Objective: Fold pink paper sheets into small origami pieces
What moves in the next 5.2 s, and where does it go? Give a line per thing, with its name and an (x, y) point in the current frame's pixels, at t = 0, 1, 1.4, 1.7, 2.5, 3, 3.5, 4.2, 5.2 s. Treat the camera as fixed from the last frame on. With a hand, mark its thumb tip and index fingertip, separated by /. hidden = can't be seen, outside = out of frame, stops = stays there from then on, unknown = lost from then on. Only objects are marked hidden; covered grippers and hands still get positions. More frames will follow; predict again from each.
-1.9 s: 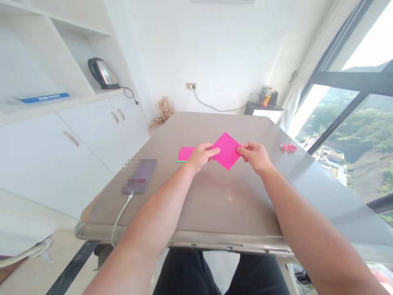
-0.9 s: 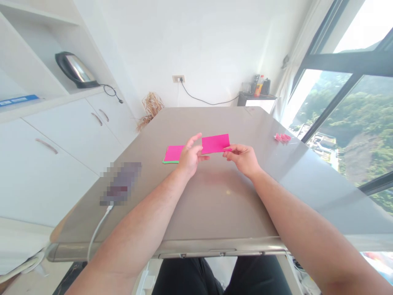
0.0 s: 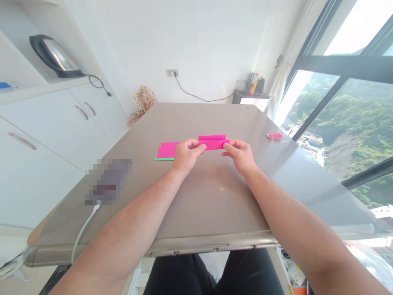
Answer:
pink paper sheet: (212, 143) (214, 146) (214, 146) (213, 146) (220, 164) (219, 162) (219, 162) (218, 167) (214, 162)
left hand: (206, 144)/(203, 147) (207, 143)/(203, 144) (206, 143)/(203, 144) (206, 142)/(203, 144) (215, 153)/(213, 153) (212, 150)/(213, 148) (212, 149)/(213, 148) (215, 153)/(215, 152) (214, 147)/(212, 152)
right hand: (223, 144)/(225, 147) (222, 145)/(226, 150) (222, 144)/(226, 150) (222, 145)/(226, 149) (216, 153)/(219, 156) (216, 151)/(220, 155) (215, 151)/(219, 155) (216, 155)/(218, 157) (217, 149)/(219, 154)

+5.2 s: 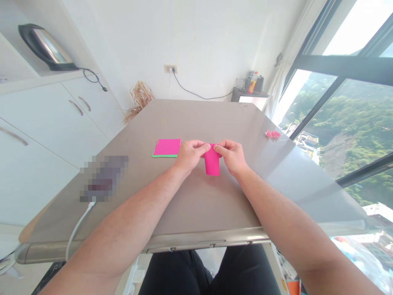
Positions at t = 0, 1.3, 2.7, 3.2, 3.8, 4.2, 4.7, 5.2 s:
pink paper sheet: (212, 160) (210, 161) (216, 153) (217, 151) (215, 145) (208, 154) stops
left hand: (212, 145)/(210, 149) (212, 147)/(210, 152) (213, 156)/(210, 158) (213, 157)/(209, 159) (209, 148)/(208, 151) (203, 151)/(205, 155) stops
right hand: (215, 147)/(217, 151) (214, 149)/(217, 151) (222, 143)/(226, 148) (225, 141)/(230, 146) (224, 139)/(227, 145) (213, 152)/(211, 148) (214, 151)/(213, 154) (213, 151)/(212, 154)

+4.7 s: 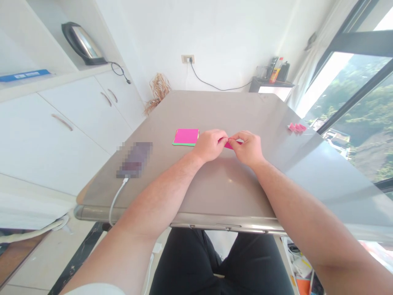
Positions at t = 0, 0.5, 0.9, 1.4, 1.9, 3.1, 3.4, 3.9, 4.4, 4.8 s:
pink paper sheet: (228, 144) (228, 144) (226, 140) (229, 145) (225, 142) (230, 148) (226, 144) (225, 148) (223, 152) (223, 152)

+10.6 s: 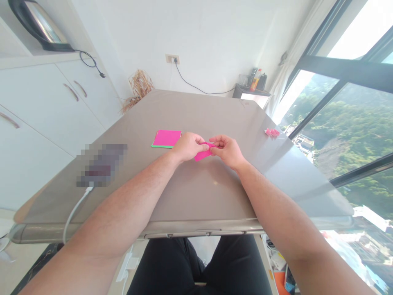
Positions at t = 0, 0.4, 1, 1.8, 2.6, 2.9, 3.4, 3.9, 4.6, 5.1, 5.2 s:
left hand: (210, 148)/(206, 150) (210, 148)/(206, 151) (210, 152)/(206, 153) (206, 153)/(202, 154) (205, 153)/(202, 155) (204, 153)/(201, 154) (203, 151)/(200, 152) (201, 149)/(198, 151) (207, 153)/(204, 155) (211, 156)/(203, 157) (212, 156)/(203, 157)
right hand: (210, 150)/(210, 142) (210, 148)/(211, 148) (212, 150)/(212, 151) (209, 154)/(211, 156) (209, 154)/(211, 157) (210, 154)/(213, 158) (212, 152)/(215, 158) (217, 149)/(217, 154) (211, 151)/(213, 153) stops

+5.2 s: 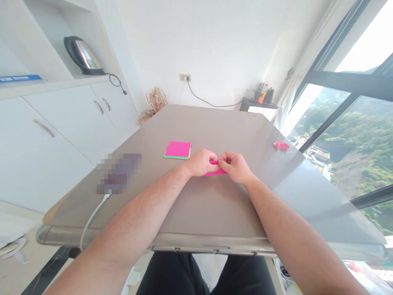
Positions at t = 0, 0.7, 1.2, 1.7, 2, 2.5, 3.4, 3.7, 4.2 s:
pink paper sheet: (214, 170) (212, 167) (210, 163) (210, 162) (211, 163) (214, 168) (220, 158) (218, 158) (216, 153)
left hand: (221, 168)/(212, 168) (217, 163)/(213, 165) (215, 160)/(211, 161) (214, 158)/(210, 161) (216, 159)/(213, 161) (218, 161)/(216, 164) (216, 156)/(215, 158) (218, 156)/(215, 157) (216, 151)/(212, 153)
right hand: (221, 164)/(222, 165) (221, 161)/(224, 165) (223, 162)/(225, 167) (226, 161)/(225, 164) (222, 160)/(222, 162) (224, 163)/(224, 166) (225, 152)/(225, 153) (223, 157)/(223, 158) (221, 163)/(217, 159)

